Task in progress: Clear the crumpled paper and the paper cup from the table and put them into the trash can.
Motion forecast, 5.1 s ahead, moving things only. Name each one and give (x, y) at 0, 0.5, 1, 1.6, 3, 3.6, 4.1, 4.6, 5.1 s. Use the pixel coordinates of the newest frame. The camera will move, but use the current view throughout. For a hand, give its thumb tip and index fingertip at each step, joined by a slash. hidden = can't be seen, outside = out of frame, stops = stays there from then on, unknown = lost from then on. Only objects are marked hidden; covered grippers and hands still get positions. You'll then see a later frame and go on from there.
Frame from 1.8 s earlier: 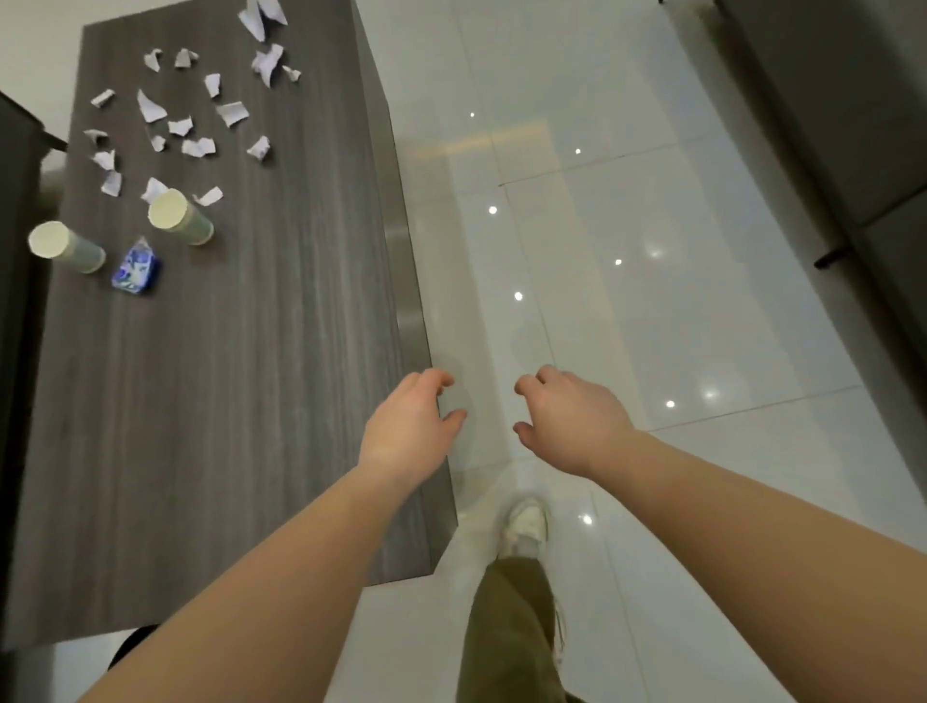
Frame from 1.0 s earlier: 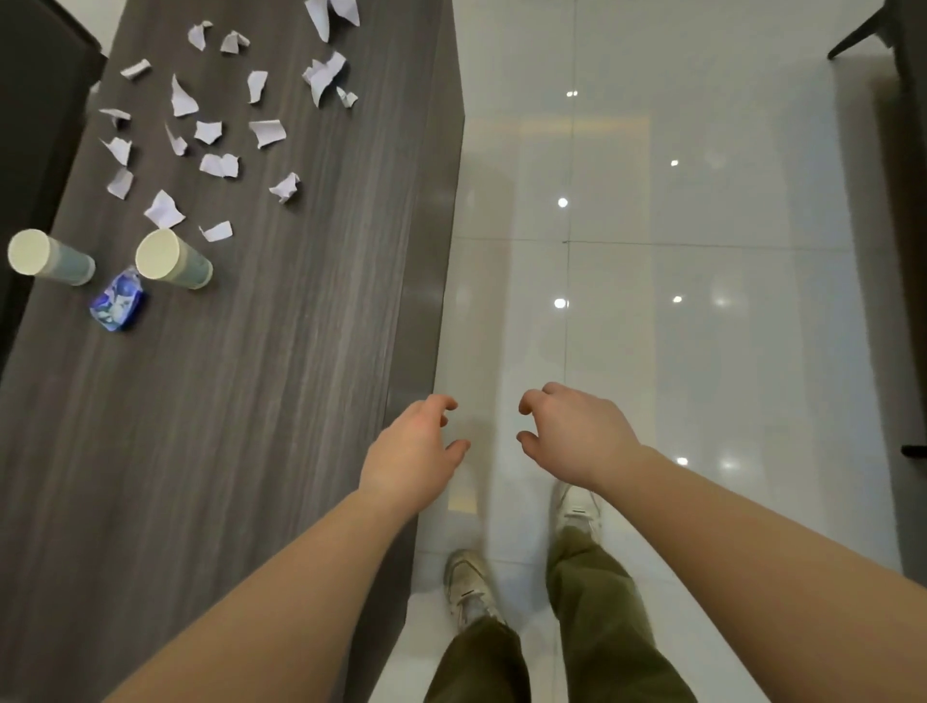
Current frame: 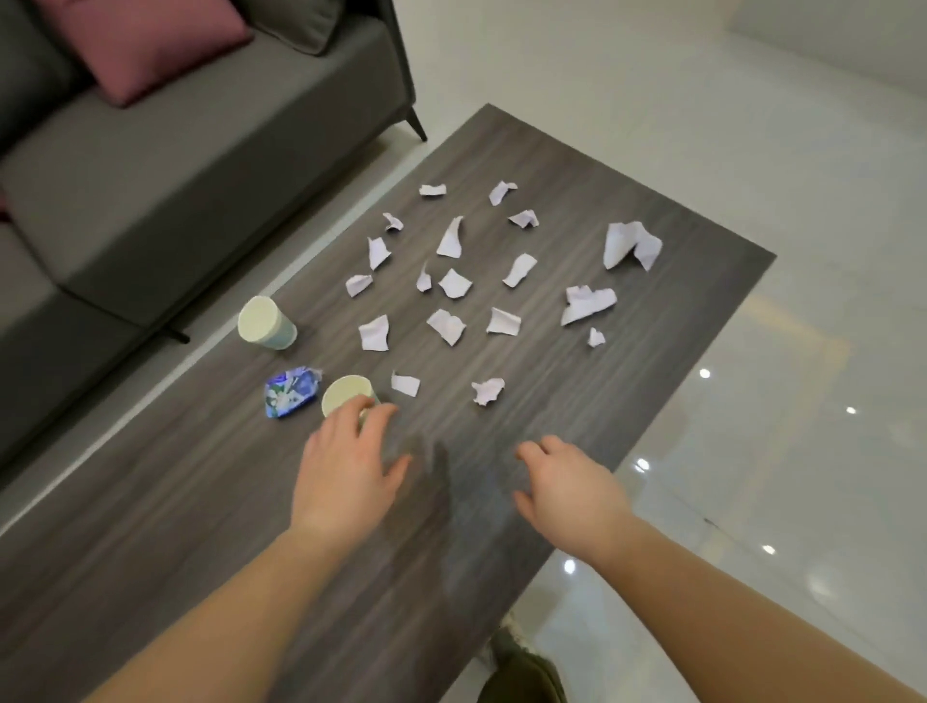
paper cup: (349, 397) (349, 397) (364, 406) (291, 488) outside outside outside outside outside
small crumpled paper: (488, 390) (488, 390) (467, 395) (380, 452) outside outside outside outside hidden
left hand: (405, 459)/(387, 414) (384, 416)/(366, 356) (357, 427)/(363, 383) (288, 512)/(280, 460) outside outside outside outside outside
right hand: (511, 486)/(518, 456) (473, 424)/(452, 367) (489, 390)/(472, 392) (398, 444)/(389, 445) outside outside outside outside outside

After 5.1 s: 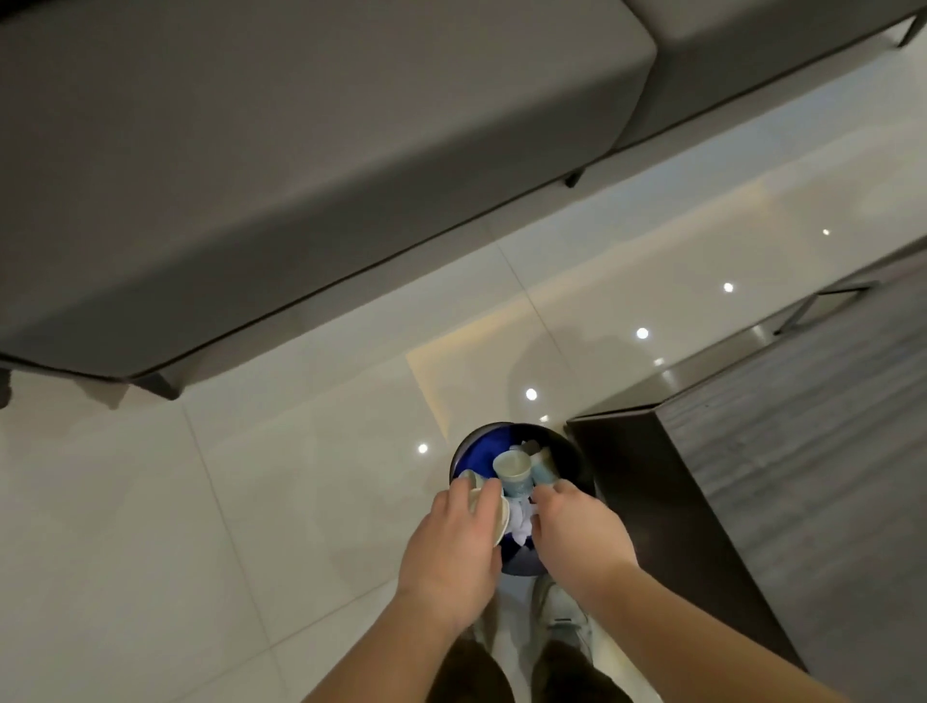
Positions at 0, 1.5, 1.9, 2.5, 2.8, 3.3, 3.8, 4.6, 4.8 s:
left hand: (498, 535)/(500, 472) outside outside outside outside outside outside outside outside
right hand: (533, 521)/(530, 495) outside outside outside outside outside outside outside outside

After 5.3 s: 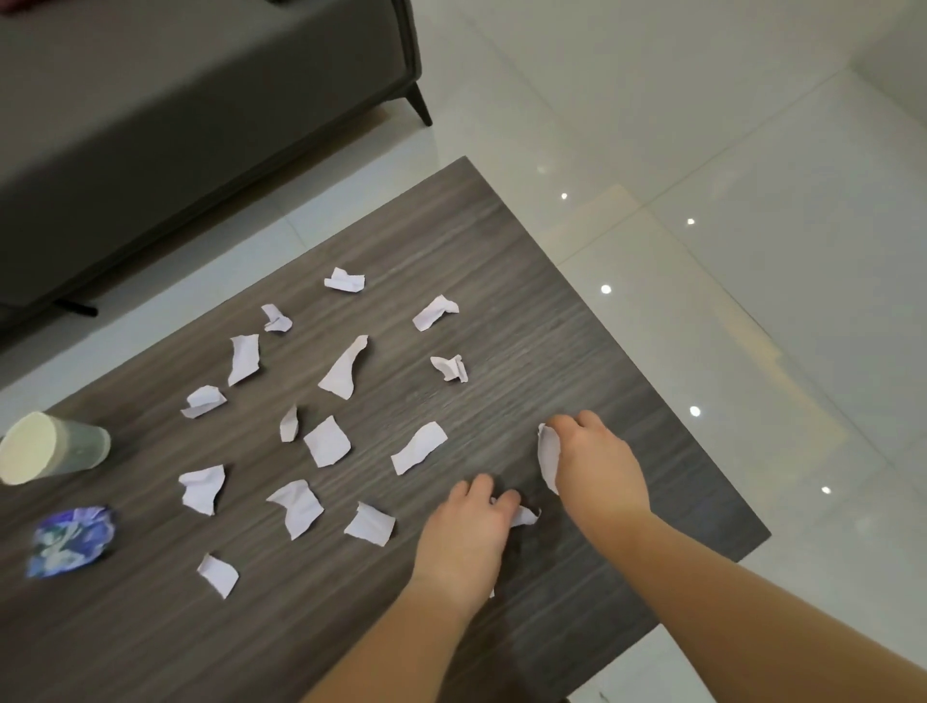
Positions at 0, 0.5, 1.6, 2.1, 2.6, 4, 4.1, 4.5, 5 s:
long crumpled paper: (520, 513) (408, 527) outside outside outside outside outside outside hidden
large folded paper: (549, 455) (436, 479) outside outside outside outside outside stops
left hand: (485, 527)/(511, 485) (374, 549)/(390, 524) outside outside outside outside outside outside outside
right hand: (566, 470)/(554, 432) (452, 480)/(433, 468) outside outside outside outside outside outside outside

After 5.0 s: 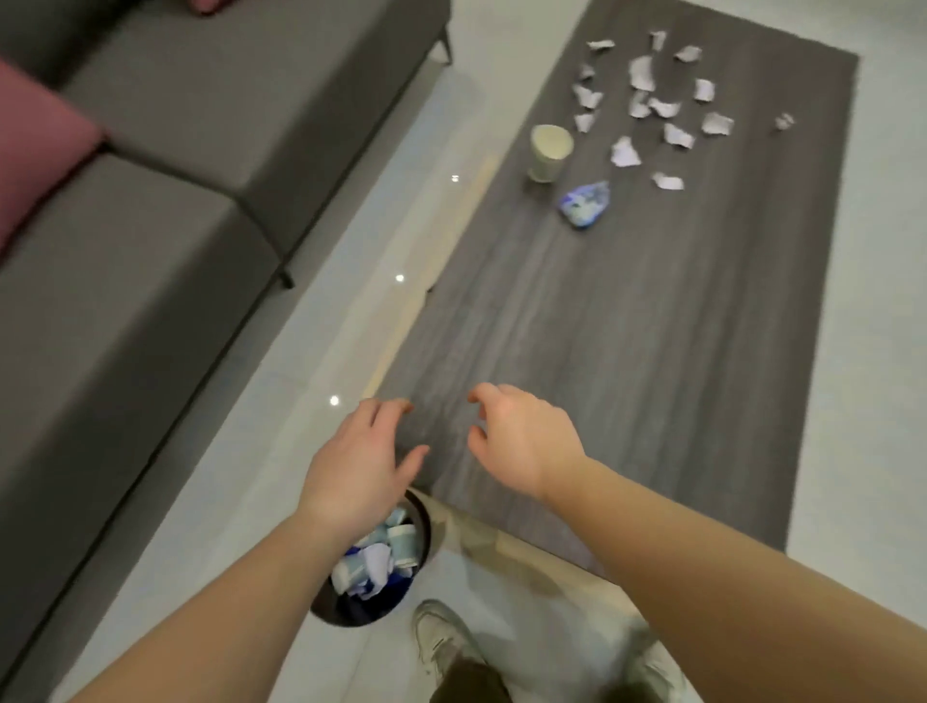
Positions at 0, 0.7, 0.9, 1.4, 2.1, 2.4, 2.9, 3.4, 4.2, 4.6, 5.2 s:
creased paper scrap: (678, 135) (678, 135) (678, 135) (678, 135) (678, 135) (678, 135) (678, 135) (678, 135) (706, 146) (699, 143) (739, 245)
square paper scrap: (717, 125) (717, 125) (717, 125) (717, 125) (717, 125) (717, 125) (717, 125) (717, 125) (709, 132) (714, 128) (737, 232)
left hand: (426, 444)/(409, 402) (887, 529)/(862, 487) outside outside (917, 263)/(892, 246) (908, 209)/(883, 194) (806, 149)/(783, 131) (718, 120)/(689, 98) (706, 140)/(699, 143) (703, 137)/(698, 138) (754, 249)/(735, 239)
right hand: (476, 419)/(472, 395) outside outside outside outside outside (858, 138)/(837, 116) (781, 115)/(764, 99) (730, 125)/(710, 130) (732, 114)/(714, 124) (744, 217)/(729, 233)

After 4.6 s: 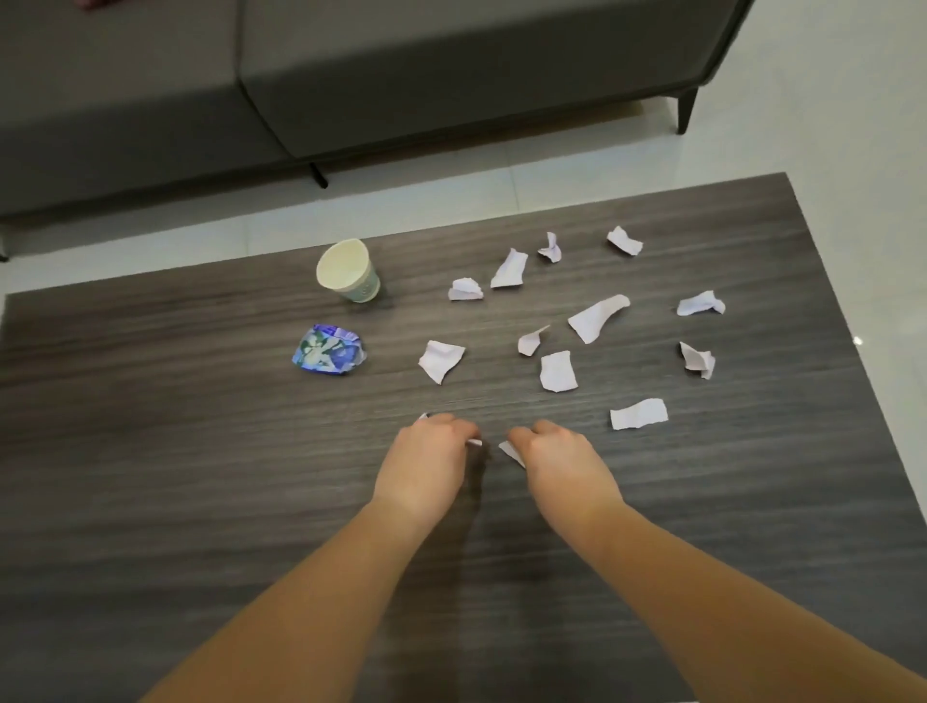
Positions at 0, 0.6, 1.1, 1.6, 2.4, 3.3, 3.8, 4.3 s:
creased paper scrap: (474, 442) (233, 547) outside outside outside outside outside outside
square paper scrap: (511, 452) (271, 541) outside outside outside outside outside outside
left hand: (458, 438)/(477, 435) (198, 566)/(230, 537) outside outside outside outside outside outside
right hand: (549, 467)/(521, 449) (279, 539)/(274, 531) outside outside outside outside outside outside

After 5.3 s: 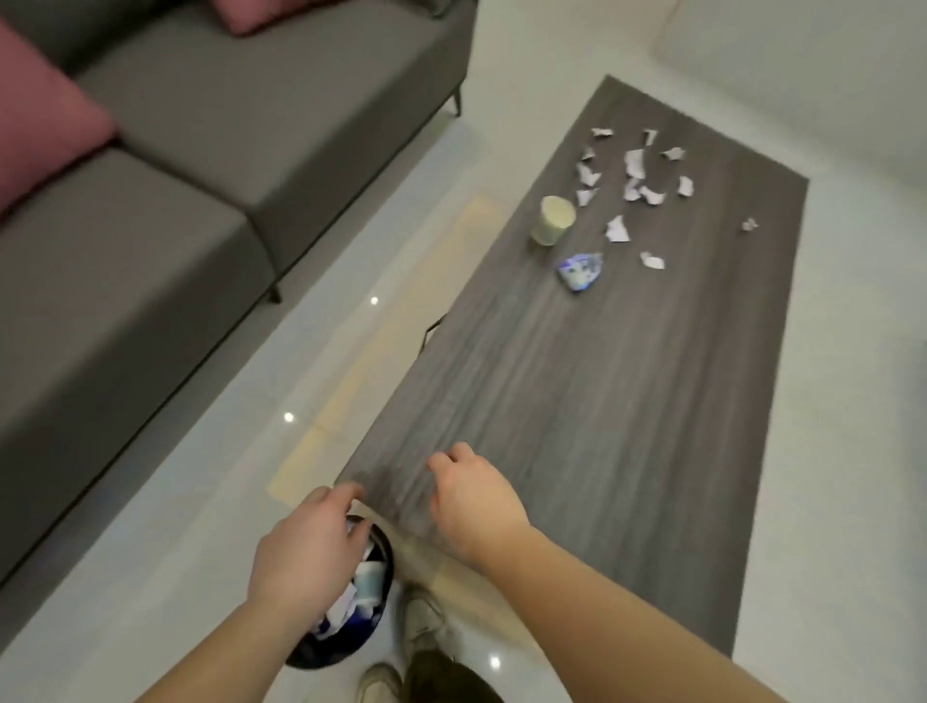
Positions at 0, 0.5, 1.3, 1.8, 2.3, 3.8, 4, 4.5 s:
tiny crumpled paper: (749, 225) (749, 225) (749, 225) (749, 225) (749, 225) hidden (741, 227) (717, 235)
left hand: (365, 512)/(366, 486) (613, 523)/(607, 495) (873, 528)/(857, 508) (792, 400)/(772, 387) (773, 322)/(755, 311) (671, 258)/(659, 247) (670, 262)/(663, 257) (685, 252)/(681, 247)
right hand: (447, 491)/(437, 468) (712, 552)/(695, 535) outside (894, 431)/(869, 423) (843, 332)/(825, 331) (753, 218)/(750, 216) (751, 215)/(750, 216) (727, 225)/(728, 225)

